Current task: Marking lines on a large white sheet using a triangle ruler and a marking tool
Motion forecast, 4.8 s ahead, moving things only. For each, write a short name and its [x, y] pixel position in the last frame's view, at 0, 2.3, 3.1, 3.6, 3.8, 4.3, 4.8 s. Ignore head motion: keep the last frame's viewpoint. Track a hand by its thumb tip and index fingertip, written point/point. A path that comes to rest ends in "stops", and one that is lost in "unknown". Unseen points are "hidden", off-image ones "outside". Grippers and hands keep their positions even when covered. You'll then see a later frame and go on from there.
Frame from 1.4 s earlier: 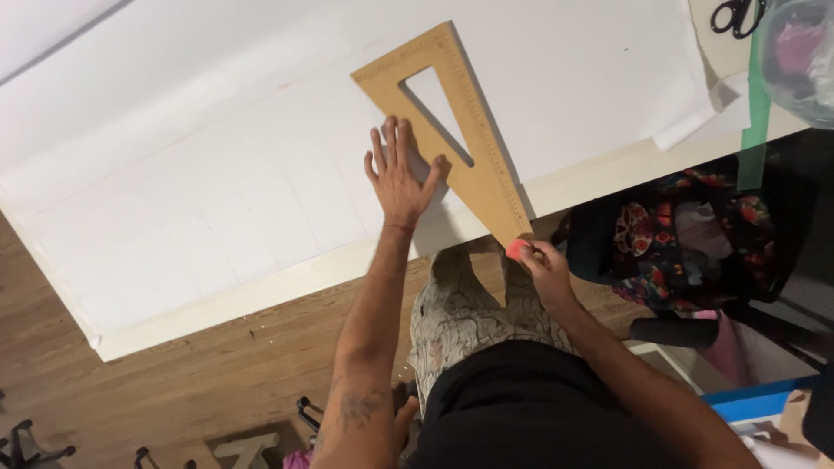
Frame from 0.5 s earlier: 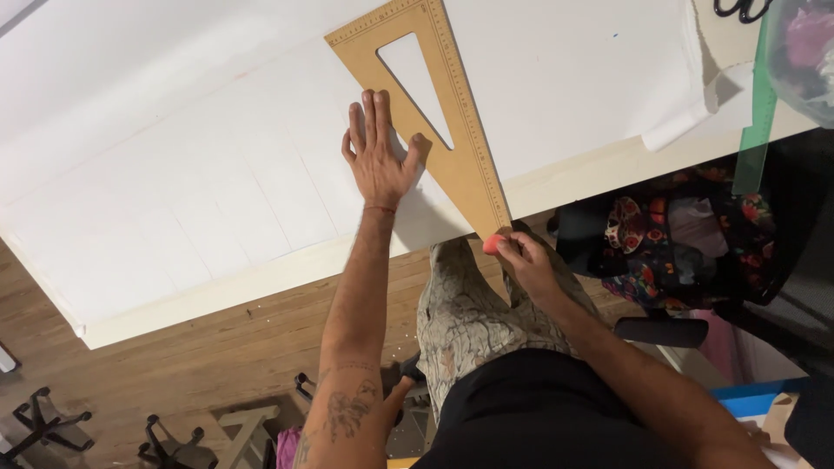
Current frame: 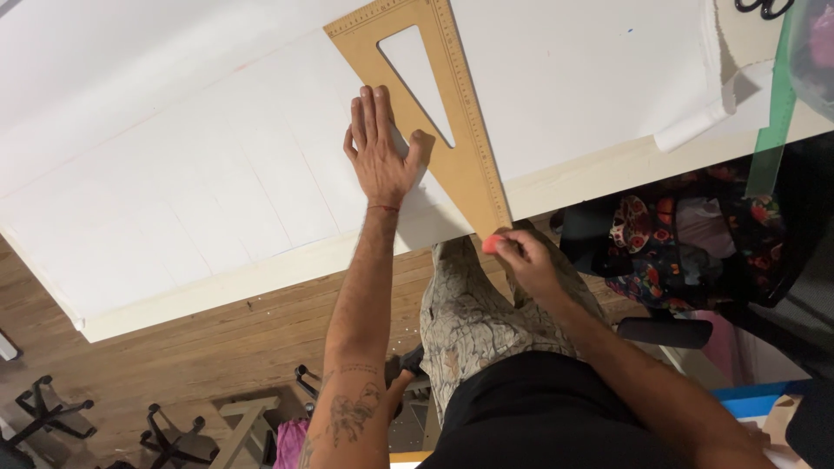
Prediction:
wooden triangle ruler: [447, 128] [458, 121] [436, 149] [529, 95] [532, 93] [533, 90] [539, 88]
red tailor's chalk: [493, 244] hidden [500, 252] [575, 214] [575, 215] [575, 214] [644, 125]
left hand: [417, 130]/[378, 91] [446, 128]/[388, 84] [428, 165]/[368, 136] [524, 110]/[465, 56] stops

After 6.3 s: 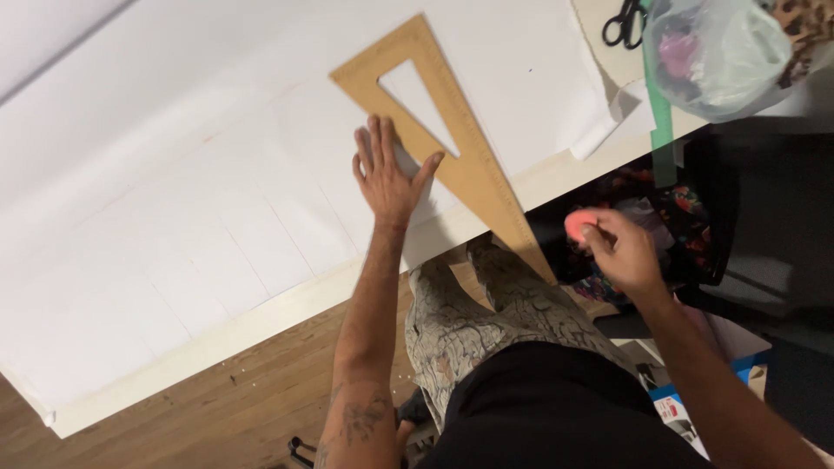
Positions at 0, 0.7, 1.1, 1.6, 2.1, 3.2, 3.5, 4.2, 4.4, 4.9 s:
wooden triangle ruler: [451, 138] [379, 145] [393, 99] [412, 72] stops
red tailor's chalk: [580, 225] [440, 272] [463, 228] [537, 157] [536, 155] [531, 158] [532, 157] [537, 141] [549, 74] [537, 42]
left hand: [442, 158]/[384, 119] [401, 206]/[397, 199] [350, 126]/[331, 142] [373, 97]/[349, 96] [376, 95]/[341, 85] [383, 96]/[350, 66] [384, 97]/[351, 66] [389, 111]/[358, 58] stops
right hand: [580, 228]/[585, 221] [445, 266]/[445, 259] [466, 233]/[462, 228] [537, 160]/[551, 148] [540, 158]/[544, 152] [531, 159]/[541, 155] [533, 160]/[544, 154] [537, 142]/[544, 139] [543, 77]/[547, 71] [535, 45]/[537, 41]

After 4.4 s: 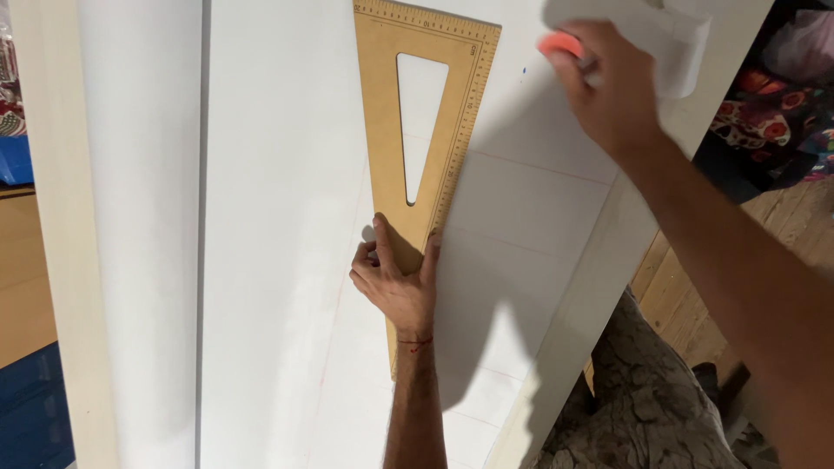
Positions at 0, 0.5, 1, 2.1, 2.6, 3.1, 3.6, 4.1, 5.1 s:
wooden triangle ruler: [421, 181] [418, 182] [422, 181] [501, 167] [554, 107] [558, 86] [549, 87] [551, 84] [555, 105]
red tailor's chalk: [560, 44] [512, 27] [533, 24] outside [728, 110] [720, 98] [711, 92] outside [801, 10]
left hand: [437, 236]/[377, 219] [435, 237]/[374, 221] [439, 237]/[375, 221] [603, 137]/[576, 190] [621, 158]/[581, 182] [588, 112]/[493, 104] [584, 117]/[480, 110] [573, 114]/[478, 115] [583, 137]/[482, 137]
right hand: [558, 54]/[556, 43] [512, 32]/[511, 25] [539, 21]/[578, 34] [704, 12]/outside [714, 120]/[712, 115] [706, 111]/[701, 107] [694, 101]/[691, 92] outside [791, 25]/[777, 1]

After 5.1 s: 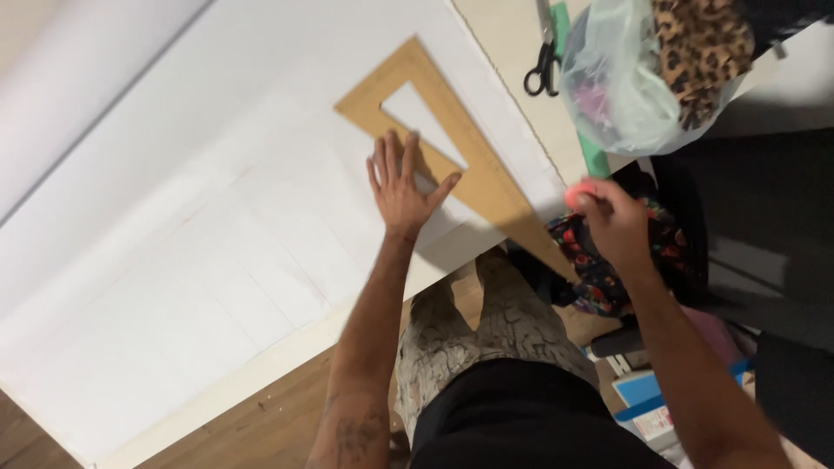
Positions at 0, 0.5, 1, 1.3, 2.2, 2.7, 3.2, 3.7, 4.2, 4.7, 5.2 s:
wooden triangle ruler: [457, 150] [413, 240] [319, 294] [404, 112] [472, 171] [370, 165] [364, 163] [356, 166] stops
red tailor's chalk: [579, 195] [524, 267] [464, 306] [534, 209] [564, 295] [498, 264] [481, 193] [465, 158] [474, 156] [482, 154] [494, 151]
left hand: [459, 179]/[408, 135] [417, 284]/[372, 273] [380, 394]/[379, 395] [394, 416]/[397, 415] [373, 345]/[381, 315] [346, 196]/[328, 199] [336, 172]/[311, 161] [347, 200]/[312, 158] stops
right hand: [570, 198]/[576, 184] [522, 266]/[524, 259] [460, 304]/[459, 298] [540, 207]/[545, 200] [561, 296]/[574, 286] [501, 263]/[504, 257] [485, 193]/[488, 189] [469, 158]/[472, 153] [477, 156]/[483, 152] [485, 153]/[492, 148] [489, 150]/[497, 144]

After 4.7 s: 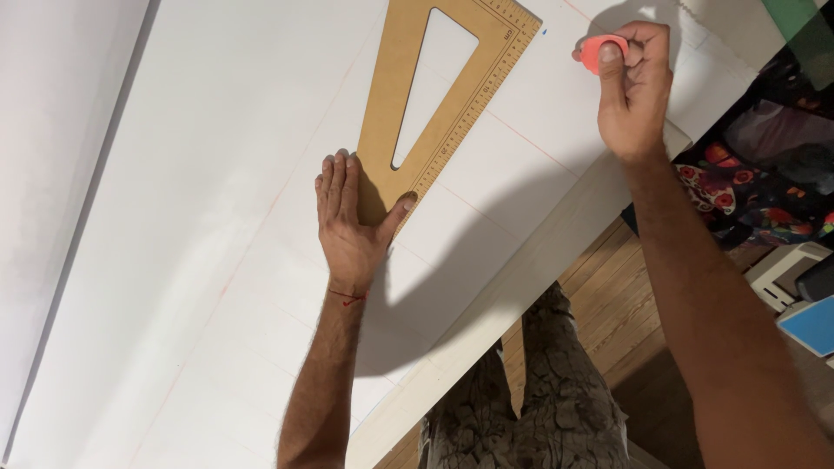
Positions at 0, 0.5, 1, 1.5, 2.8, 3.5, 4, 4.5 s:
wooden triangle ruler: [413, 149] [413, 149] [411, 147] [408, 148] [406, 146] [468, 204] [523, 128] [527, 98]
red tailor's chalk: [602, 52] [616, 43] [551, 37] [554, 22] [631, 32] [602, 278] [699, 180] [715, 160]
left hand: [411, 201]/[350, 159] [412, 202]/[349, 160] [411, 202]/[347, 160] [408, 201]/[353, 159] [405, 200]/[350, 159] [529, 256]/[440, 250] [575, 167]/[495, 112] [564, 134]/[499, 57]
right hand: [609, 46]/[615, 38] [606, 46]/[617, 31] [546, 40]/[551, 28] [552, 26]/[553, 19] [620, 35]/[615, 42] [614, 270]/[608, 273] [698, 179]/[687, 179] [715, 164]/[700, 159]

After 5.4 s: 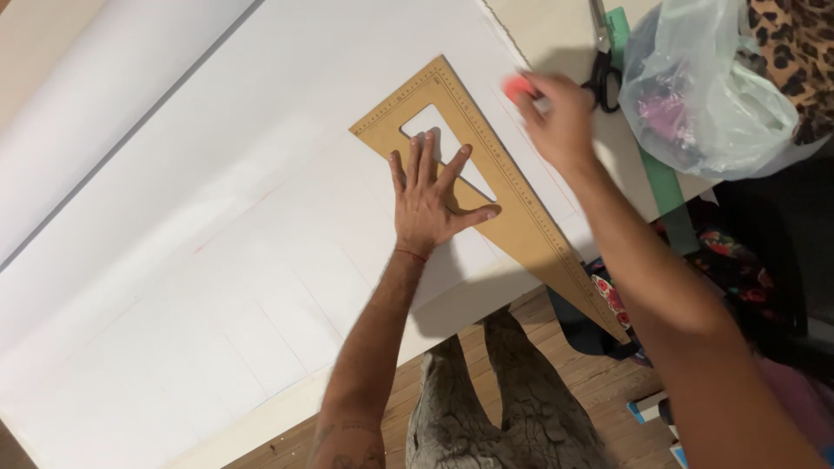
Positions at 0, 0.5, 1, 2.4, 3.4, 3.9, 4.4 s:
wooden triangle ruler: [485, 182] [486, 189] [481, 184] [363, 322] [351, 180] outside outside
red tailor's chalk: [519, 87] [440, 50] [536, 200] hidden [599, 148] stops
black-handled scissors: [603, 57] [603, 57] [603, 57] [607, 55] hidden hidden outside
left hand: [498, 213]/[467, 147] [497, 216]/[466, 151] [497, 219]/[465, 148] [460, 351]/[479, 350] [462, 288]/[457, 271] [563, 52]/[547, 50] [528, 124]/[508, 81]
right hand: [518, 95]/[516, 78] [449, 53]/[444, 48] [532, 206]/[533, 202] [605, 83]/[614, 83] unknown

